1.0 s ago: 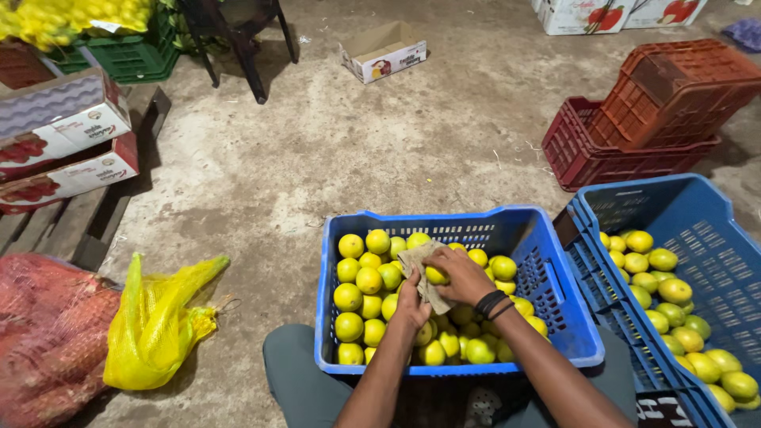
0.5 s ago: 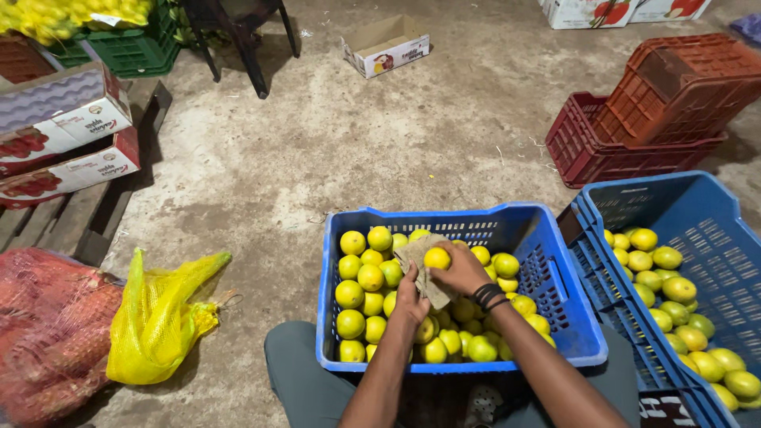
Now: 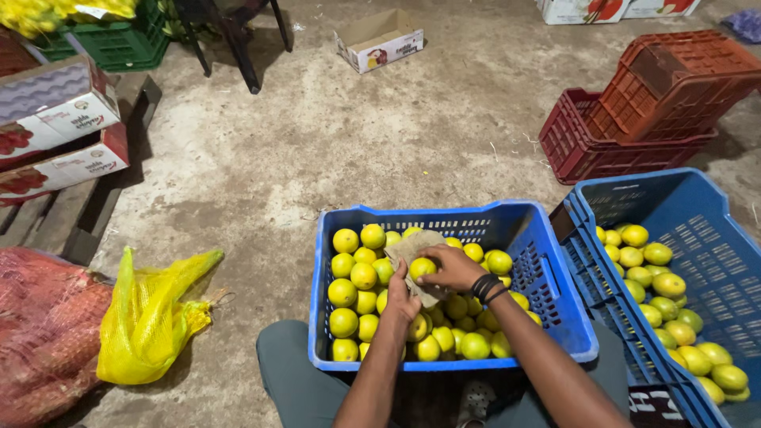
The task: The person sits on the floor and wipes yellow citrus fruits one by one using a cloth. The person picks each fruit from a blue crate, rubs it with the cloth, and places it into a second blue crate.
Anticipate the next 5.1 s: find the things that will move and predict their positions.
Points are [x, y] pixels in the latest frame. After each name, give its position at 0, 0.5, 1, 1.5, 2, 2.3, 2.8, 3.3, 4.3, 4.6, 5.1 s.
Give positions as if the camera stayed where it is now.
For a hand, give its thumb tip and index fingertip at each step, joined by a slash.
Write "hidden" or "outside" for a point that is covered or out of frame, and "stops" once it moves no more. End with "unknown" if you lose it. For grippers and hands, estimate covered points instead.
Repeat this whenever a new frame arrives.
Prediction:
beige wiping cloth: [411, 256] [414, 259] [417, 258] [425, 262] [434, 265] [425, 260] [408, 248] [413, 250] [413, 254] [412, 251] [412, 248]
yellow citrus fruit: [422, 270] [425, 265] [427, 265] [435, 260] [456, 245] [610, 217] hidden hidden hidden hidden hidden
yellow citrus fruit: hidden hidden hidden hidden hidden hidden hidden [455, 249] [425, 253] [416, 270] [415, 265]
left hand: [401, 258]/[422, 254] [404, 256]/[424, 253] [405, 257]/[425, 252] [409, 255]/[430, 249] [411, 255]/[431, 250] [399, 252]/[419, 244] [388, 247]/[397, 236] [390, 247]/[401, 237] [393, 252]/[411, 242] [395, 252]/[413, 245] [392, 254]/[415, 252]
right hand: [419, 279]/[417, 253] [421, 275]/[421, 248] [428, 279]/[425, 247] [432, 267]/[431, 245] [448, 263]/[461, 232] [570, 227]/[618, 208] [463, 263]/[464, 231] [446, 250]/[445, 236] [429, 251]/[433, 239] [415, 279]/[417, 257] [407, 275]/[409, 251]

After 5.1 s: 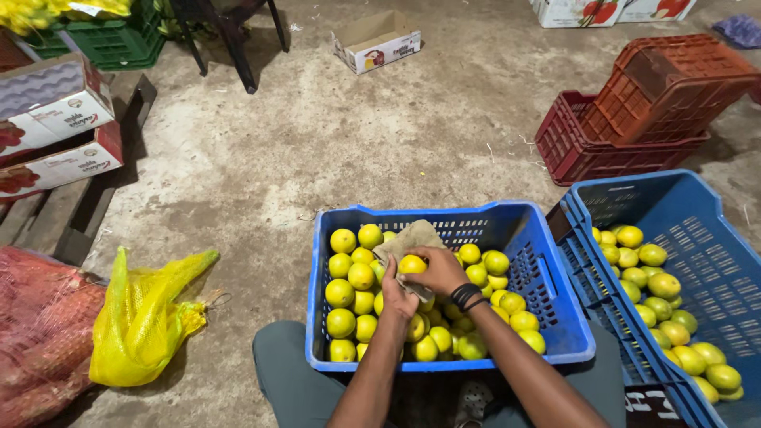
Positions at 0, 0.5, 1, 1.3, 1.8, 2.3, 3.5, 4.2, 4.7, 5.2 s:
yellow citrus fruit: [413, 266] [415, 265] [420, 262] [413, 254] [420, 257] [420, 264] [426, 252] [418, 272] [421, 267] [419, 259]
right hand: [404, 277]/[406, 253] [407, 275]/[411, 251] [411, 276]/[413, 251] [412, 258]/[418, 241] [415, 256]/[426, 245] [410, 274]/[418, 252] [421, 270]/[422, 240] [417, 285]/[411, 258] [419, 283]/[417, 252] [416, 275]/[413, 243]

